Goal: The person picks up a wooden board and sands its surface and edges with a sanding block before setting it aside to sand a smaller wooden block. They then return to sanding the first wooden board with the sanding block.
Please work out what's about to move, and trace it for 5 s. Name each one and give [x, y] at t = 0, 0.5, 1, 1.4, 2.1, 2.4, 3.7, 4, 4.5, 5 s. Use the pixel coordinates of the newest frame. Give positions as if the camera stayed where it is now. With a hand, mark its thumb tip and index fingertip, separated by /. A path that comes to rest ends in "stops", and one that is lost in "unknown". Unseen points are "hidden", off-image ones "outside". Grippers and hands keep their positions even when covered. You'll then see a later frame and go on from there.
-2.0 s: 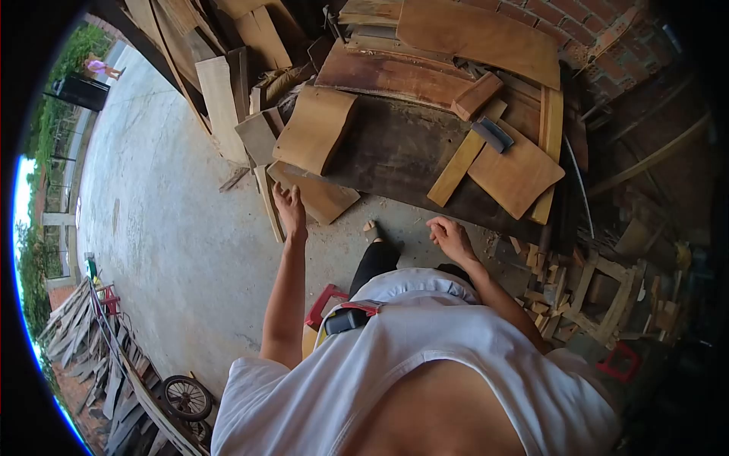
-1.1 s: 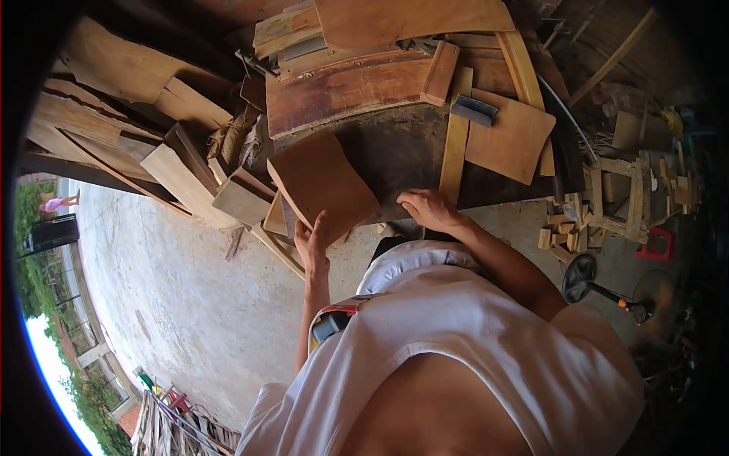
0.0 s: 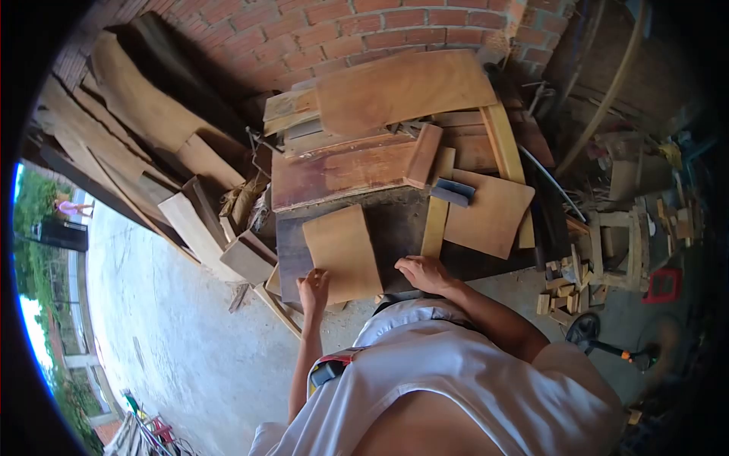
thick curved light-brown wooden board: [343, 254] [343, 253] [344, 255] [343, 255] [345, 254] [347, 251] [367, 255] [341, 244] stops
dark blue-grey sanding block: [453, 192] [453, 192] [453, 192] [453, 192] [453, 192] [453, 192] [450, 193] [451, 203] [363, 246] [327, 235]
left hand: [326, 274]/[322, 272] [340, 278]/[309, 268] [344, 277]/[313, 269] [335, 281]/[319, 264] [331, 281]/[326, 264] [336, 278]/[331, 268] [355, 237]/[325, 214] [315, 242]/[287, 248] [332, 277]/[300, 263] [337, 288]/[291, 255]
right hand: [403, 269]/[399, 266] [395, 273]/[391, 270] [394, 267]/[391, 265] [375, 262]/[383, 264] [362, 267]/[380, 270] [362, 268]/[388, 264] [450, 207]/[452, 191] [446, 218]/[452, 200] [376, 260]/[369, 248] [326, 250]/[325, 234]

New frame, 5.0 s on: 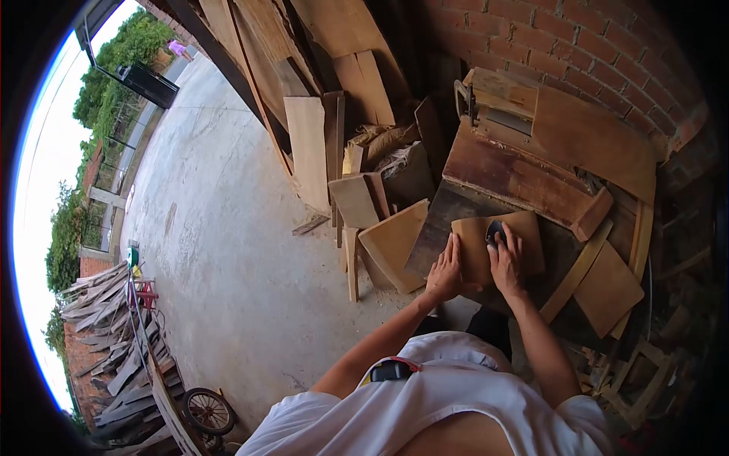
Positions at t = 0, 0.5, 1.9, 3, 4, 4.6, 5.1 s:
dark blue-grey sanding block: [497, 234] [490, 248] [480, 232] [512, 214] [537, 245] [540, 259] [540, 276]
left hand: [477, 289]/[452, 233] [477, 291]/[451, 235] [445, 235]/[447, 225] [483, 236]/[461, 212] stops
right hand: [490, 248]/[498, 232] [483, 261]/[488, 244] [470, 246]/[473, 227] [498, 224]/[501, 206] [524, 254]/[534, 235] [531, 266]/[539, 252] [535, 280]/[547, 265]

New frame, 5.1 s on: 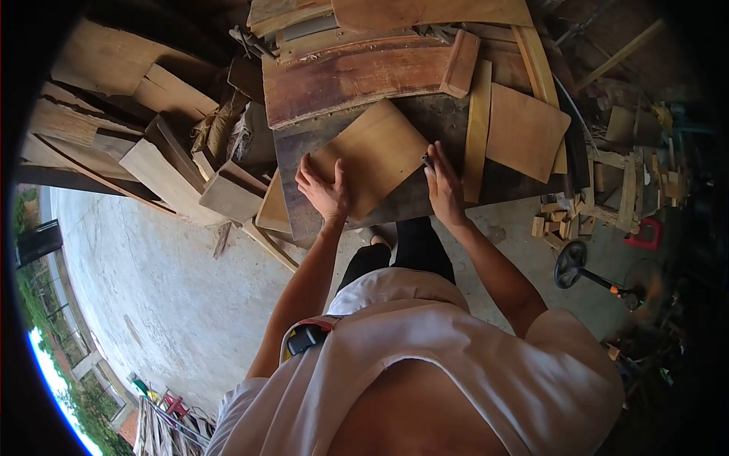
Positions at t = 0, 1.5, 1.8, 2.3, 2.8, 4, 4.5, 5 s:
thick curved light-brown wooden board: [367, 158] [365, 161] [368, 159] [366, 162] [362, 165] [371, 164] [370, 179] [373, 178]
dark blue-grey sanding block: [431, 162] [376, 149] [344, 135] [350, 125] [338, 122] [406, 108] [402, 121] [356, 141]
left hand: [341, 161]/[305, 154] [321, 170]/[303, 157] [322, 172]/[304, 158] [316, 173]/[298, 163] [316, 174]/[294, 168] [318, 170]/[303, 158] [359, 189]/[302, 189] [364, 200]/[302, 189]
right hand: [428, 169]/[432, 147] [360, 168]/[358, 147] [326, 151]/[326, 132] [335, 140]/[336, 126] [333, 126]/[339, 125] [405, 114]/[407, 112] [388, 131]/[388, 118] [349, 160]/[341, 149]

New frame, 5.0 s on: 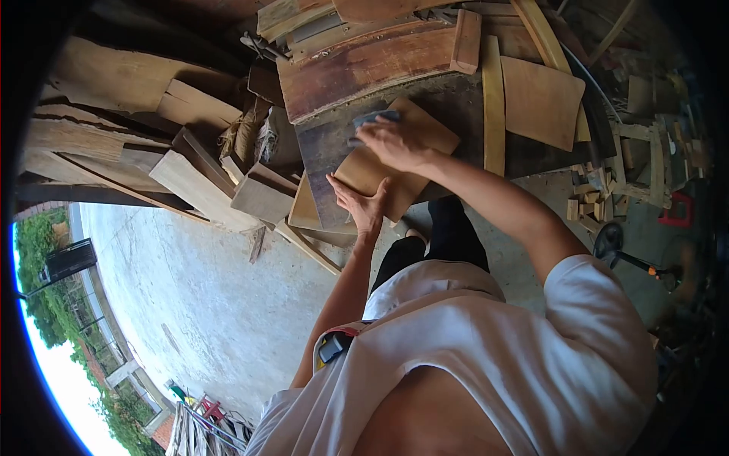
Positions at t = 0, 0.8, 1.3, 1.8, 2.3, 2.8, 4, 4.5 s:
dark blue-grey sanding block: [374, 124] [414, 88] [436, 131] [437, 110] [385, 122] [363, 128] [430, 168] [419, 164]
left hand: [388, 182]/[326, 177] [390, 184]/[329, 178] [365, 160]/[340, 144] [367, 154]/[352, 143] [355, 169]/[332, 164] [353, 172]/[340, 165] [351, 171]/[338, 164] [407, 201]/[345, 190]
right hand: [369, 144]/[359, 134] [404, 101]/[406, 98] [419, 146]/[415, 128] [427, 126]/[427, 107] [376, 145]/[370, 129] [358, 148]/[350, 134] [421, 190]/[410, 172] [408, 190]/[398, 171]

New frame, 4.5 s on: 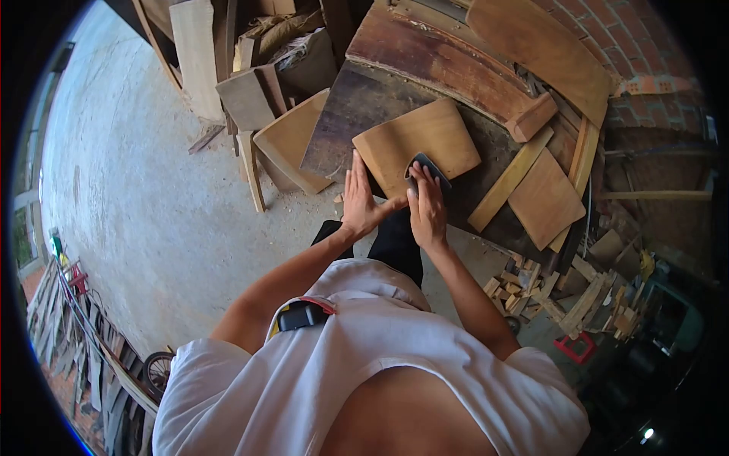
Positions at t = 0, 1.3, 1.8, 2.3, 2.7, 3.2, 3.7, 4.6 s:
thick curved light-brown wooden board: [416, 147] [417, 154] [413, 152] [405, 172] [398, 175] [415, 206] [415, 204] [576, 286]
dark blue-grey sanding block: [427, 174] [399, 101] [501, 152] stops
left hand: [401, 199]/[354, 151] [371, 203]/[359, 155] [389, 178]/[366, 160] [337, 163]/[359, 165] [361, 204]/[348, 159] [368, 212]/[365, 153] [391, 174]/[380, 148] [516, 218]/[513, 210]
right hand: [410, 191]/[414, 169] [390, 114]/[391, 101] [454, 130]/[467, 122] [446, 171]/[457, 148] [454, 211]/[473, 174] [448, 229]/[471, 207] [454, 222]/[462, 198] [576, 311]/[574, 307]

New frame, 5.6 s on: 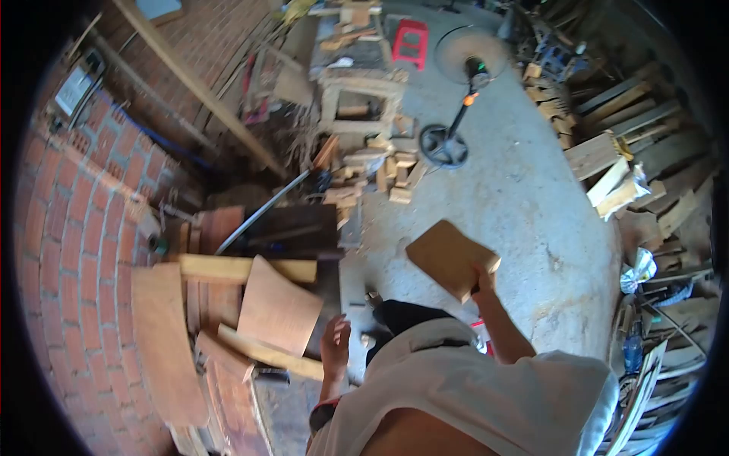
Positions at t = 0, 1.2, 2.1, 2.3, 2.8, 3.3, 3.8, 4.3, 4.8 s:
thick curved light-brown wooden board: [452, 259] [388, 201] [371, 207] [368, 206] [373, 207] [380, 211] stops
left hand: [347, 326]/[344, 316] [357, 233]/[353, 229] [363, 230]/[354, 230] [364, 234]/[355, 234] [366, 242]/[357, 241] [367, 225]/[356, 224] [368, 230]/[356, 230] [401, 254]/[391, 247] [376, 369]/[369, 367]
right hand: [473, 262]/[481, 255] [390, 213]/[390, 203] [386, 225]/[380, 217] [379, 226]/[372, 219] [378, 223]/[378, 222] [417, 239]/[414, 242] [425, 206]/[419, 204] [421, 229]/[416, 230] [349, 313]/[341, 309]

